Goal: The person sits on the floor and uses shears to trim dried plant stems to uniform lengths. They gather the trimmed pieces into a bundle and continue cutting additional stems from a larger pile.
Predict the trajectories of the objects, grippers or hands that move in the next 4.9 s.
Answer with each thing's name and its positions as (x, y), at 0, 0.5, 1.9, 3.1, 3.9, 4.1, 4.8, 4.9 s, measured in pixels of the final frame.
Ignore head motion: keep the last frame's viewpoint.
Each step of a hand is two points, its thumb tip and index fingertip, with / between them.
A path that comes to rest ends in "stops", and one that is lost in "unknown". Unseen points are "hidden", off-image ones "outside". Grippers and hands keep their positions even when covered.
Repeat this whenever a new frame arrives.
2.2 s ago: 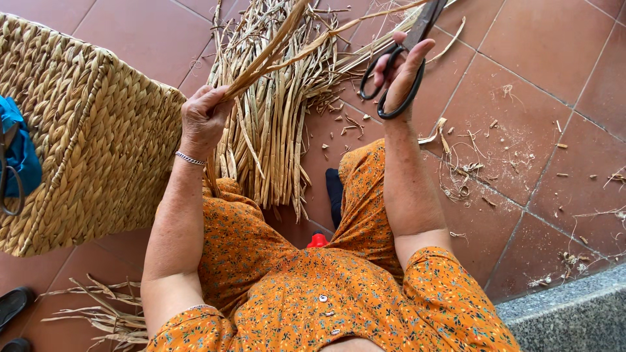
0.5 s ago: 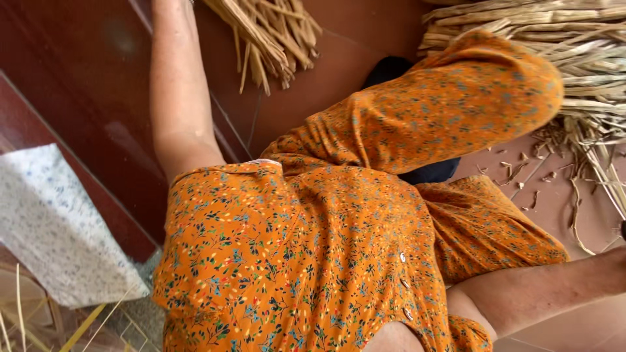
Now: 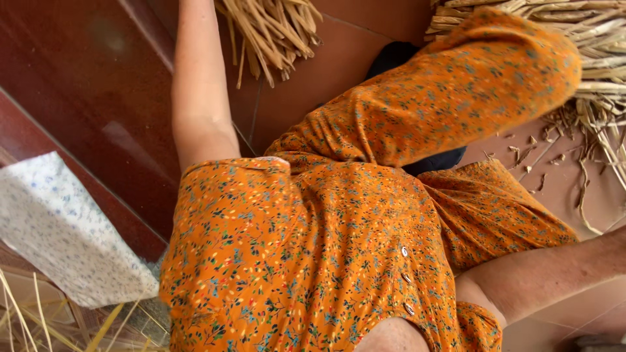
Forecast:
black-handled metal shears: outside outside outside outside (620, 83) (610, 73) outside outside
bundle of dried plant stems: hidden hidden (495, 17) (573, 36) outside outside outside outside
right hand: outside outside outside outside outside/(584, 70) outside/(577, 60) outside outside

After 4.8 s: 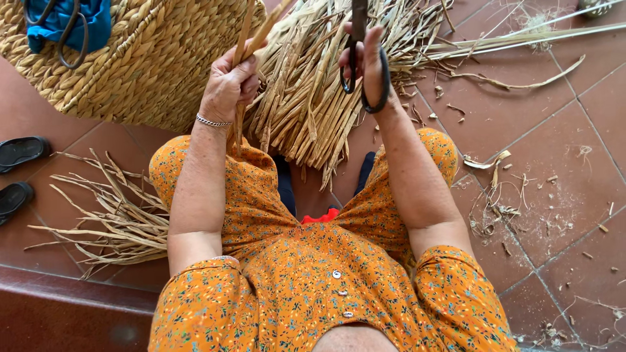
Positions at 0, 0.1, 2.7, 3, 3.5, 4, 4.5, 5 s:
black-handled metal shears: (360, 44) (375, 38) (372, 78) (385, 71) (386, 75) (373, 92) (377, 92) (372, 76)
bundle of dried plant stems: (245, 54) (245, 54) (326, 61) (334, 60) (333, 47) (328, 42) (328, 45) (326, 62)
right hand: (381, 34)/(346, 27) (404, 26)/(358, 21) (345, 91)/(354, 68) (359, 78)/(371, 55) (389, 72)/(373, 71) (384, 99)/(366, 93) (382, 100)/(369, 108) (345, 94)/(372, 64)

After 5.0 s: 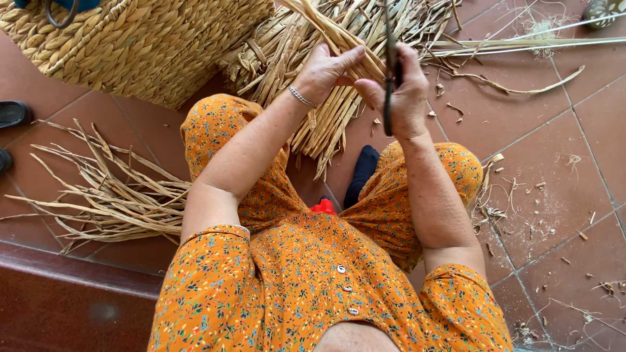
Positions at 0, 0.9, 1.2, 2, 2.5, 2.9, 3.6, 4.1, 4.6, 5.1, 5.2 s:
black-handled metal shears: (390, 64) (369, 75) (361, 109) (475, 43) (489, 61) (515, 60) (539, 72) (396, 72) (434, 72) (462, 58) (465, 54)
bundle of dried plant stems: (342, 44) (328, 52) (310, 61) (295, 32) (304, 46) (310, 51) (300, 43) (316, 49) (282, 53) (323, 66) (330, 61)
left hand: (361, 48)/(361, 46) (326, 17)/(330, 21) outside (303, 39)/(313, 39) (309, 56)/(318, 51) (309, 64)/(310, 69) (307, 46)/(317, 35) (333, 54)/(341, 34) (306, 26)/(298, 10) (336, 19)/(334, 26) (343, 21)/(339, 20)
right hand: (360, 80)/(392, 51) (353, 93)/(364, 71) (355, 130)/(361, 111) (506, 51)/(462, 17) (535, 60)/(474, 39) (556, 69)/(510, 30) (558, 82)/(519, 46) (410, 77)/(381, 72) (451, 65)/(412, 62) (495, 55)/(440, 49) (499, 52)/(443, 48)

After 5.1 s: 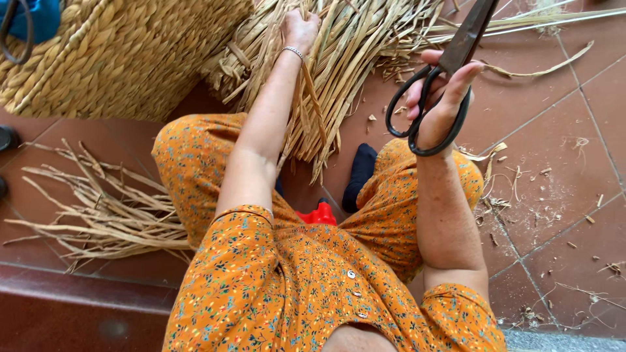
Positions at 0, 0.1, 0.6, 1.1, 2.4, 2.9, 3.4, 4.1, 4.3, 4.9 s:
black-handled metal shears: (446, 70) (449, 65) (449, 53) (439, 45) (443, 105) (423, 98) (414, 87) (393, 109) (384, 113) (422, 104)
bundle of dried plant stems: (305, 64) (313, 56) (307, 44) (262, 55) hidden hidden hidden (190, 64) (185, 56) (247, 70)
left hand: (314, 12)/(313, 19) (323, 11)/(319, 10) outside (277, 33)/(286, 44) unknown
right hand: (481, 70)/(423, 57) (486, 67)/(425, 56) (477, 54)/(421, 52) (467, 53)/(418, 29) (484, 76)/(440, 70) (414, 71)/(407, 69) (435, 82)/(396, 73) (393, 129)/(379, 95) (375, 136)/(380, 99) (421, 107)/(405, 95)

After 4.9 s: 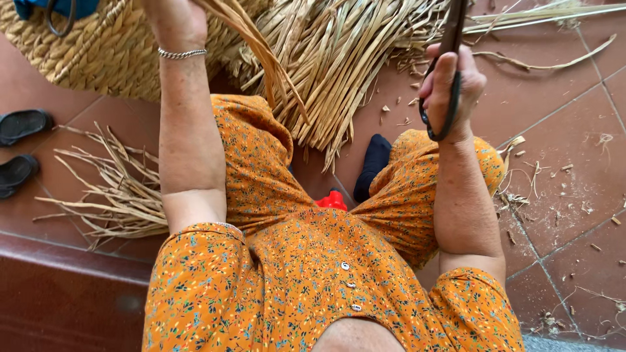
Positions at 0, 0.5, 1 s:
black-handled metal shears: (447, 59) (472, 59) (486, 47)
bundle of dried plant stems: (277, 48) (299, 62) (337, 48)
right hand: (446, 56)/(430, 55) (510, 47)/(458, 45) (524, 35)/(465, 37)

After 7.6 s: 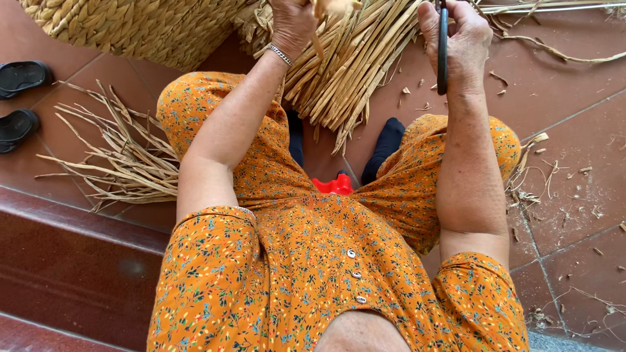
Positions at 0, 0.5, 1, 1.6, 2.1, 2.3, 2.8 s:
black-handled metal shears: (443, 34) (380, 28) (205, 30) stops
bundle of dried plant stems: hidden hidden (411, 19) (258, 38) (124, 154) (135, 146) (132, 140)
right hand: (423, 8)/(432, 8) (377, 39)/(392, 13) (427, 12)/outside outside unknown

